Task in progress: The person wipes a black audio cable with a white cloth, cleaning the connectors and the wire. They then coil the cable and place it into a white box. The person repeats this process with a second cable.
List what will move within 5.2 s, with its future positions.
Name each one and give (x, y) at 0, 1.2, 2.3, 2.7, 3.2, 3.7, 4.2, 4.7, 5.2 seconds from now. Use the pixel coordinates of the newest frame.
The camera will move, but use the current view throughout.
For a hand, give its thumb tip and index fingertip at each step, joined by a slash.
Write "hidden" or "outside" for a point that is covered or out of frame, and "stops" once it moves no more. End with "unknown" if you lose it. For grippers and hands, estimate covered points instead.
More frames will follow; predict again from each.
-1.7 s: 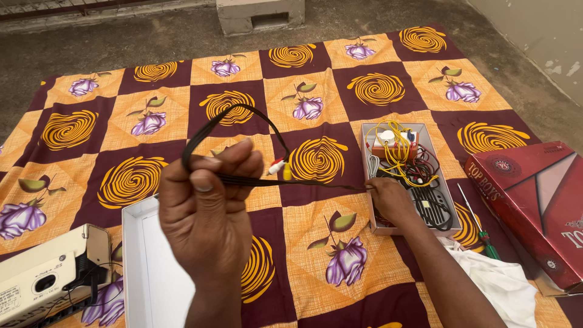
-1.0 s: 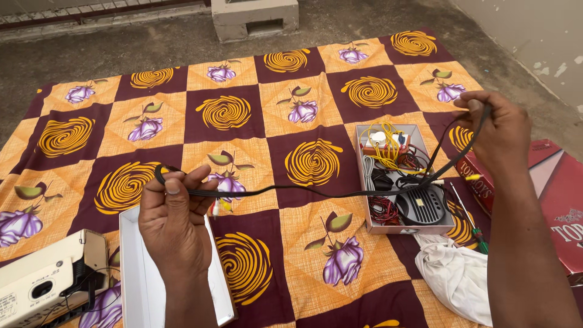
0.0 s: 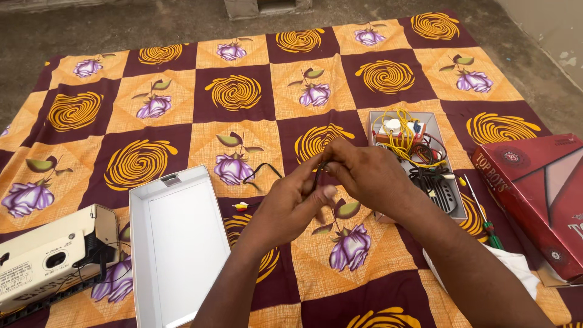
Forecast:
black audio cable with red, white and yellow plugs: (319, 175) (292, 170) (287, 177) (281, 166) stops
white cloth: (510, 272) (510, 272) (449, 261) (359, 265) (373, 236) (344, 236) (326, 233) (336, 229) (324, 230)
left hand: (321, 186)/(321, 163) (288, 209)/(268, 185) (296, 223)/(303, 223) (297, 220)/(303, 221) (291, 218)/(298, 219) (294, 221)/(298, 220) (317, 227)/(321, 222) (318, 230)/(320, 228) (332, 240)/(336, 241)
right hand: (327, 170)/(329, 159) (350, 206)/(340, 195) (457, 258)/(463, 243) (371, 257)/(370, 249) (391, 227)/(393, 220) (369, 243)/(371, 237) (330, 225)/(325, 211) (359, 203)/(353, 199) (335, 206)/(324, 208)

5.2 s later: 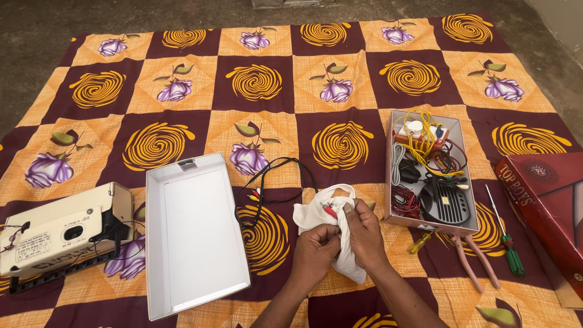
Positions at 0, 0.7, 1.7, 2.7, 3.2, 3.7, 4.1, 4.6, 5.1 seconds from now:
white cloth: (339, 228) (353, 226) (375, 223) (350, 233) (352, 234) (347, 236) (344, 239) (343, 240) (349, 237)
left hand: (343, 237)/(346, 238) (337, 228)/(342, 229) (322, 221)/(327, 211) (330, 225)/(330, 210) (315, 214)/(314, 202) (317, 217)/(318, 213) (327, 219)/(324, 215) (324, 208)/(319, 210) (329, 237)/(322, 247)
right hand: (349, 204)/(338, 204) (377, 196)/(367, 194) (406, 204)/(396, 197) (335, 235)/(332, 219) (361, 215)/(350, 206) (342, 219)/(335, 212) (331, 227)/(326, 219) (334, 233)/(327, 227) (354, 218)/(346, 209)

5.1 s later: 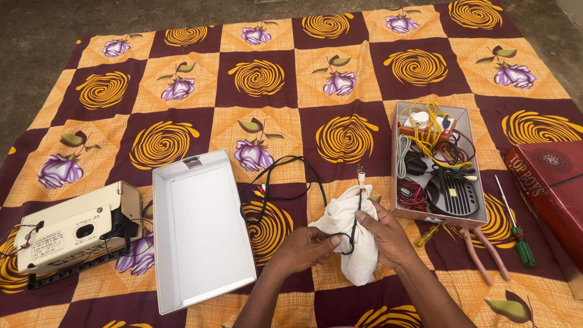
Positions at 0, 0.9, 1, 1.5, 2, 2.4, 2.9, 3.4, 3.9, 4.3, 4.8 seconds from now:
black audio cable with red, white and yellow plugs: (303, 160) (302, 159) (302, 162) (304, 160) (305, 162) (306, 165) (307, 163) (311, 180) (309, 184) (311, 186) (312, 200)
white cloth: (353, 233) (361, 223) (356, 214) (350, 226) (352, 230) (375, 205) (346, 232) (349, 237) (342, 225) (340, 231) (351, 240)
left hand: (334, 233)/(328, 243) (322, 212)/(325, 209) (326, 213)/(329, 209) (326, 202)/(328, 199) (321, 206)/(319, 209) (331, 217)/(335, 215) (333, 216)/(334, 214) (330, 201)/(330, 201) (323, 199)/(325, 200) (325, 196)/(321, 203) (245, 165)/(247, 173)
right hand: (359, 213)/(350, 205) (372, 206)/(359, 188) (332, 222)/(329, 200) (331, 232)/(331, 215) (353, 213)/(345, 208) (400, 184)/(393, 175) (337, 209)/(330, 201) (342, 216)/(338, 207) (331, 217)/(333, 195) (334, 217)/(338, 217) (370, 230)/(369, 223)

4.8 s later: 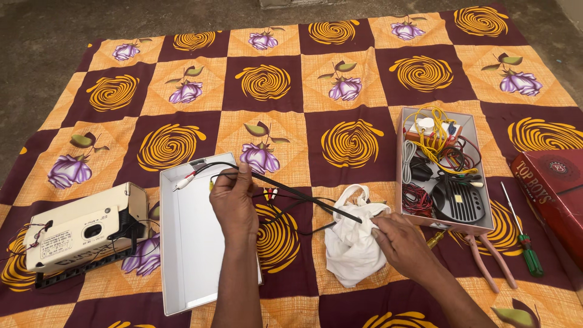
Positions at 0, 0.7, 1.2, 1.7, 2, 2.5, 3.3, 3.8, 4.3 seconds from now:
black audio cable with red, white and yellow plugs: (314, 201) (326, 205) (328, 201) (325, 194) (327, 185) (331, 195) (327, 197) (315, 200) (320, 202)
white cloth: (353, 241) (344, 245) (341, 238) (357, 241) (356, 243) (351, 246) (351, 240) (352, 245) (355, 245)
left hand: (248, 166)/(250, 173) (335, 204)/(335, 203) (327, 191)/(325, 191) (233, 147)/(234, 147) (236, 160)/(239, 156) (343, 211)/(345, 215) (337, 208)/(339, 212) (297, 184)/(302, 188) (348, 222)/(346, 226)
right hand: (372, 232)/(372, 225) (346, 234)/(344, 224) (344, 225)/(346, 216) (390, 230)/(389, 220) (382, 227)/(371, 223) (361, 225)/(355, 226) (347, 222)/(341, 218) (362, 244)/(360, 236) (356, 235)/(352, 231)

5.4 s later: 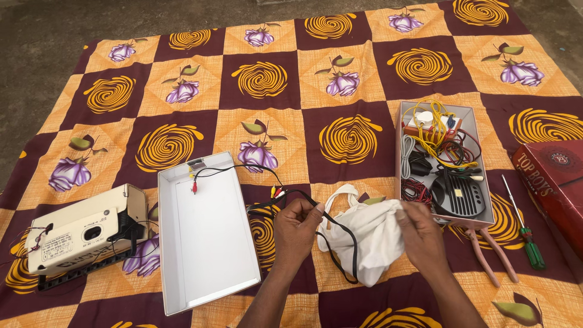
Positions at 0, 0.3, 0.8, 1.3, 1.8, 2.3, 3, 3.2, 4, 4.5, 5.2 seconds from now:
black audio cable with red, white and yellow plugs: (308, 199) (309, 198) (304, 203) (283, 194) (276, 189) (277, 184) (263, 183) (266, 178) (266, 177) (266, 183) (265, 175)
white cloth: (367, 235) (361, 210) (353, 229) (356, 236) (356, 235) (354, 218) (348, 231) (351, 234) (384, 203) (352, 220) (353, 226)
left hand: (322, 206)/(319, 216) (335, 211)/(334, 220) (328, 212)/(327, 217) (272, 188)/(273, 196) (328, 217)/(329, 216) (339, 218)/(328, 228) (306, 197)/(300, 205) (301, 189)/(299, 188) (319, 204)/(317, 213) (330, 214)/(329, 214) (308, 197)/(309, 205)
right hand: (395, 211)/(390, 203) (348, 231)/(348, 208) (342, 230)/(339, 232) (360, 241)/(357, 246) (352, 231)/(344, 237) (343, 229)/(342, 214) (358, 228)/(360, 216) (354, 233)/(349, 229) (369, 213)/(369, 198) (335, 225)/(329, 228) (356, 237)/(356, 232)

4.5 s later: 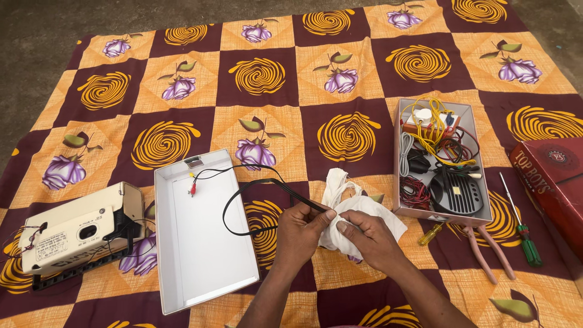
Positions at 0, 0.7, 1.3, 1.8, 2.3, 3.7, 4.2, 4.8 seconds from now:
white cloth: (355, 219) (355, 225) (362, 224) (371, 219) (362, 212) (360, 213) (352, 219) (354, 228)
left hand: (333, 212)/(332, 212) (310, 195)/(312, 203) (310, 200)/(312, 212) (331, 209)/(329, 222) (322, 205)/(319, 220) (320, 207)/(317, 215) (320, 207)/(318, 215) (316, 203)/(316, 207)
right hand: (338, 224)/(332, 227) (359, 236)/(358, 231) (390, 214)/(385, 206) (338, 226)/(339, 212) (345, 229)/(344, 215) (383, 207)/(376, 195) (339, 232)/(334, 224) (355, 242)/(348, 245)

